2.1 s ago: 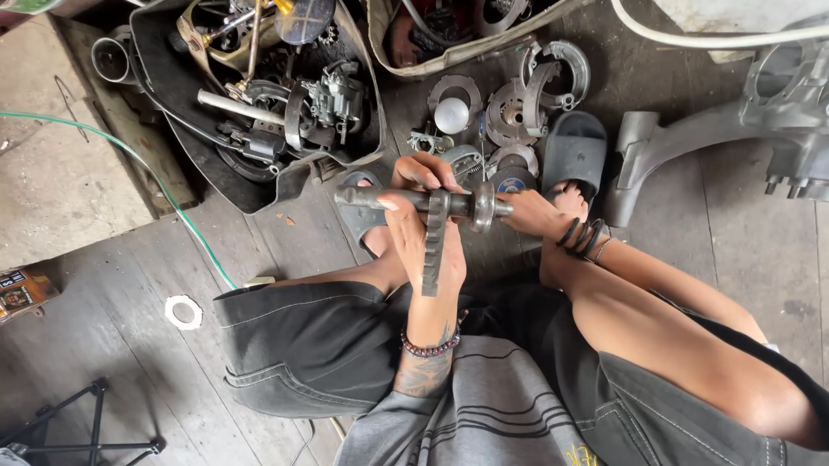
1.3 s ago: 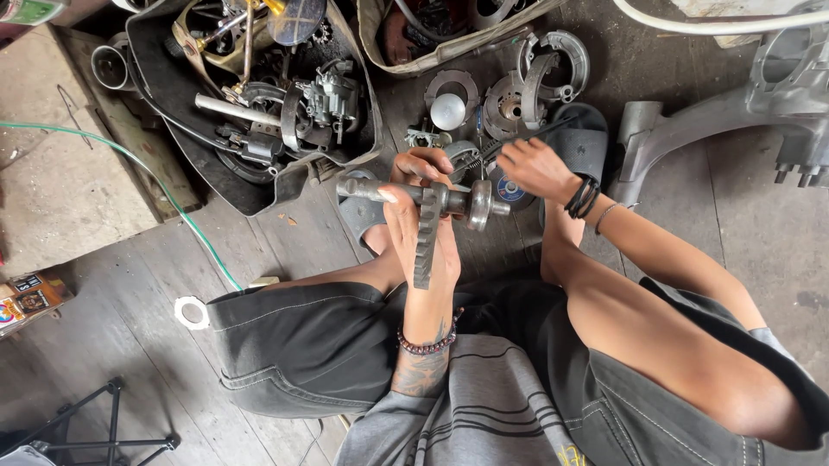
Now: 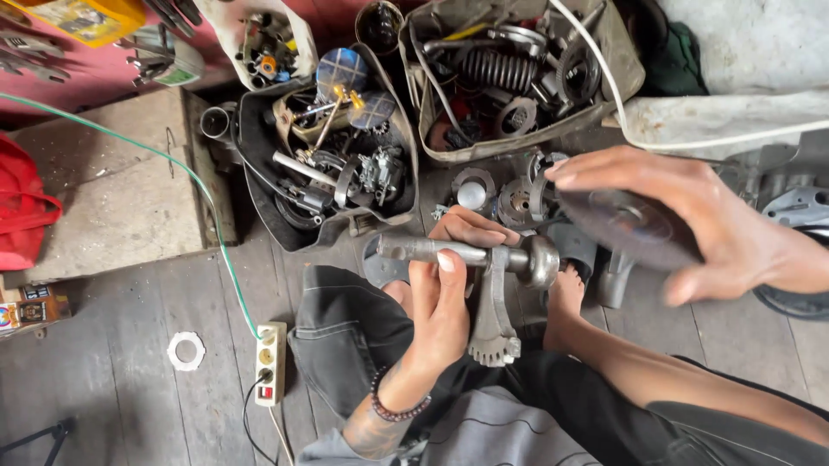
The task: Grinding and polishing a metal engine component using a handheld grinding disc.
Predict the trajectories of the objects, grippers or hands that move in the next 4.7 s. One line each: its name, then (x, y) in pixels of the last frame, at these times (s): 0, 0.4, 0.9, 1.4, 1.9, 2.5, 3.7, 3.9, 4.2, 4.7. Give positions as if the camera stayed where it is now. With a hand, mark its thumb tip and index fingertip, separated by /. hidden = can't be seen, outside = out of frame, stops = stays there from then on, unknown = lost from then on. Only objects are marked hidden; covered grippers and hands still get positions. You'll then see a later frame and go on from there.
metal kick-start shaft with toothed gear: (495, 259) (469, 258) (474, 266) (477, 266) (494, 287) (487, 277) (421, 310) (381, 324) (356, 359) (368, 378)
grinding disc with blue label: (627, 223) (588, 256) (593, 268) (584, 300) (647, 271) (619, 275) (533, 301) (504, 305) (506, 300) (509, 334)
left hand: (452, 251)/(500, 243) (430, 258)/(469, 247) (438, 264)/(482, 259) (437, 264)/(475, 258) (458, 288)/(501, 283) (447, 277)/(492, 271) (376, 327)/(426, 302) (338, 352)/(389, 318) (326, 401)/(381, 342) (342, 421)/(396, 365)
right hand: (676, 308)/(566, 188) (568, 316)/(533, 253) (567, 321)/(540, 265) (556, 338)/(538, 304) (643, 348)/(605, 260) (562, 316)/(556, 270) (526, 353)/(475, 324) (517, 364)/(439, 334) (505, 361)/(439, 345) (513, 434)/(464, 368)

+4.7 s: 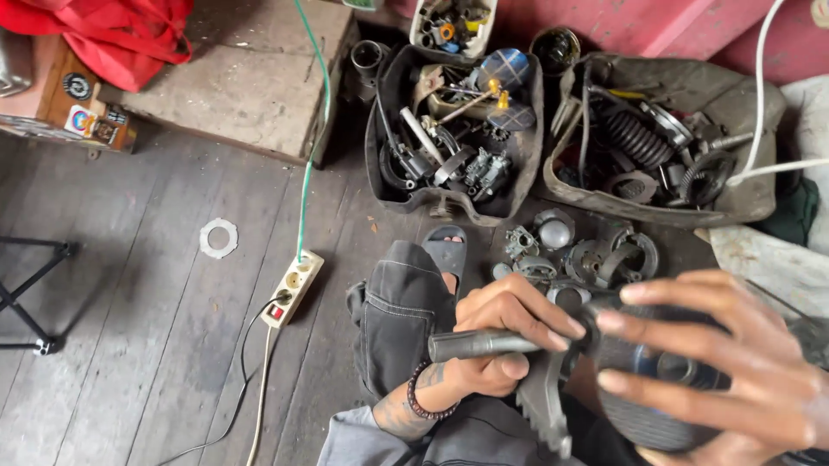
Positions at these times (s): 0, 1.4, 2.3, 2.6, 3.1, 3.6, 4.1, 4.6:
metal kick-start shaft with toothed gear: (544, 344) (616, 329) (606, 299) (609, 303) (615, 312) stops
grinding disc with blue label: (666, 373) (800, 385) (718, 375) (745, 353) (725, 371) (717, 385) (710, 381) (724, 372)
left hand: (523, 371)/(559, 347) (591, 353)/(601, 288) (588, 281)/(602, 279) (593, 283)/(600, 279) (596, 298)/(606, 298) (600, 302)/(612, 308) stops
right hand: (660, 465)/(609, 383) outside/(701, 341) (660, 422)/(664, 360) (668, 384)/(680, 342) (686, 447)/(681, 367) (688, 459)/(674, 383) (673, 449)/(665, 382) (690, 446)/(680, 364)

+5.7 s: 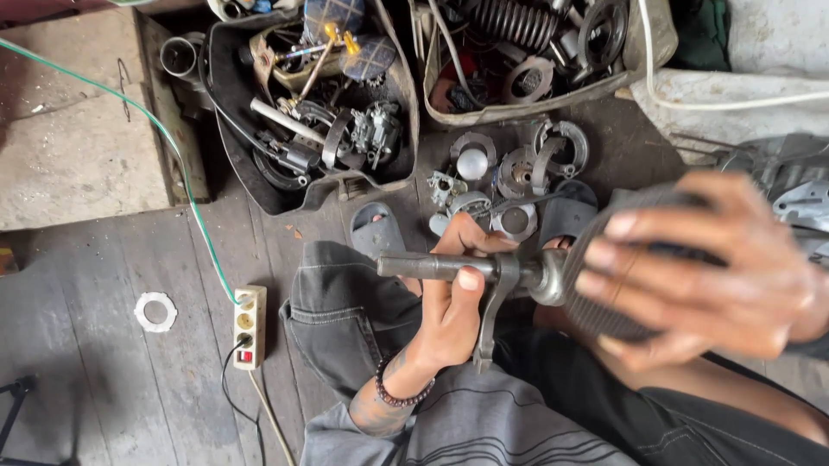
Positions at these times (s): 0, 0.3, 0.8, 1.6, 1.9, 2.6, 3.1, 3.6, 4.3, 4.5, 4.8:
metal kick-start shaft with toothed gear: (503, 272) (496, 255) (491, 251) (513, 288) (497, 246) (492, 232) stops
grinding disc with blue label: (645, 264) (633, 279) (679, 226) (712, 251) (614, 277) (593, 259) (613, 243) (606, 236) (576, 256) (613, 237) (610, 243)
left hand: (477, 266)/(501, 250) (466, 246)/(498, 234) (460, 244)/(495, 227) (491, 287)/(511, 243) (488, 251)/(490, 235) (482, 234)/(493, 213) stops
right hand: (600, 311)/(582, 283) (593, 289)/(560, 290) (624, 281)/(645, 208) (656, 324)/(672, 235) (550, 298)/(537, 296) (554, 275)/(555, 268) (563, 266)/(537, 244) (555, 286)/(534, 239) (543, 280)/(523, 260) (554, 276)/(536, 239) (547, 271)/(529, 239)

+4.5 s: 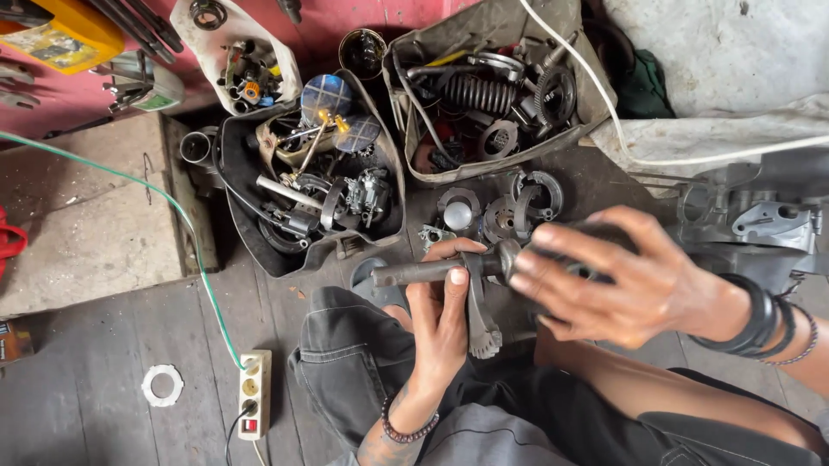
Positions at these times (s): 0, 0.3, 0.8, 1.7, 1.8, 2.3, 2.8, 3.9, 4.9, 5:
metal kick-start shaft with toothed gear: (469, 265) (468, 267) (469, 264) (443, 270) (451, 290) (479, 310) (451, 309) (420, 338) (429, 332) (428, 333)
grinding disc with blue label: (578, 267) (575, 272) (578, 266) (577, 262) (605, 219) (552, 286) (513, 270) (471, 293) stops
left hand: (462, 268)/(475, 252) (462, 268)/(476, 254) (462, 265)/(479, 250) (430, 273)/(442, 258) (440, 276)/(458, 276) (502, 305)/(489, 296) (470, 296)/(463, 287) (430, 319)/(415, 305) (438, 312)/(421, 304) (436, 314)/(420, 306)
right hand: (533, 306)/(511, 274) (527, 302)/(506, 274) (531, 292)/(509, 273) (547, 307)/(537, 265) (561, 275)/(561, 219) (565, 346)/(523, 286) unknown

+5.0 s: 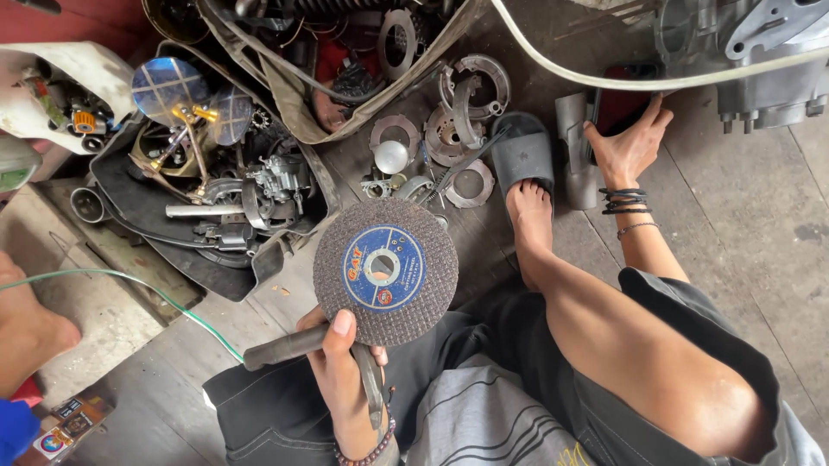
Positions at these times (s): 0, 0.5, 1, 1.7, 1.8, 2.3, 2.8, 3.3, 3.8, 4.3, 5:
metal kick-start shaft with toothed gear: (345, 338) (346, 342) (346, 339) (331, 344) (331, 345) (327, 347) (332, 341) (365, 320) (364, 316) (343, 314) (342, 309)
grinding disc with blue label: (383, 268) (384, 269) (384, 266) (364, 270) (364, 272) (359, 274) (370, 267) (400, 245) (398, 263) (422, 287) (416, 277)
black smartphone: (624, 104) (617, 111) (614, 126) (650, 160) (648, 161) (636, 168) (635, 167) hidden hidden hidden hidden
left hand: (343, 319)/(333, 307) (342, 325)/(333, 307) (341, 320)/(333, 306) (322, 318)/(316, 305) (321, 320)/(317, 305) (316, 323)/(312, 309) (326, 319)/(325, 301) (381, 298)/(381, 313) (384, 298)/(380, 280) (340, 290)/(342, 284) (334, 287)/(342, 283)
right hand: (587, 127)/(660, 93) (583, 128)/(652, 104) (587, 142)/(648, 114) (624, 161)/(672, 144) (621, 163)/(667, 146) (616, 168)/(644, 150) (621, 165)/(633, 151) (482, 345)/(400, 251) (428, 335)/(336, 256) (440, 352)/(378, 316) (428, 347)/(373, 308)

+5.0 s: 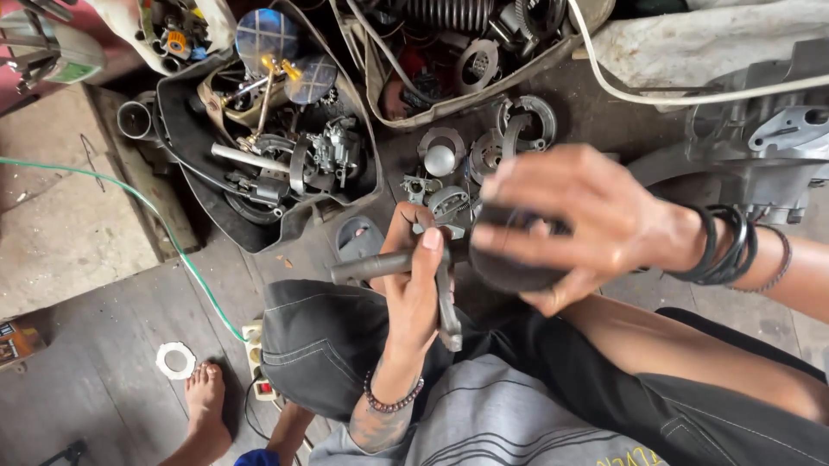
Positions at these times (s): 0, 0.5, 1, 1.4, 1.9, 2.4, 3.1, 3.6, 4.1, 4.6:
metal kick-start shaft with toothed gear: (435, 258) (435, 262) (434, 261) (453, 275) (443, 266) (445, 266) (447, 259) (445, 266) (386, 240) (407, 254)
grinding disc with blue label: (521, 241) (530, 244) (564, 128) (503, 250) (493, 260) (514, 245) (517, 276) (532, 246) (474, 253) (513, 213)
left hand: (436, 235)/(441, 234) (446, 240)/(446, 236) (437, 241)/(456, 212) (478, 270)/(457, 250) (459, 252)/(448, 216) (433, 246)/(441, 222) (438, 241)/(455, 233) (431, 244)/(446, 226) (354, 219)/(375, 198) (384, 232)/(397, 213)
right hand: (511, 310)/(473, 260) (516, 311)/(483, 256) (552, 208)/(524, 97) (516, 328)/(480, 228) (487, 322)/(457, 253) (502, 294)/(478, 245) (509, 312)/(492, 276) (532, 312)/(487, 252) (487, 311)/(422, 266) (498, 289)/(458, 248)

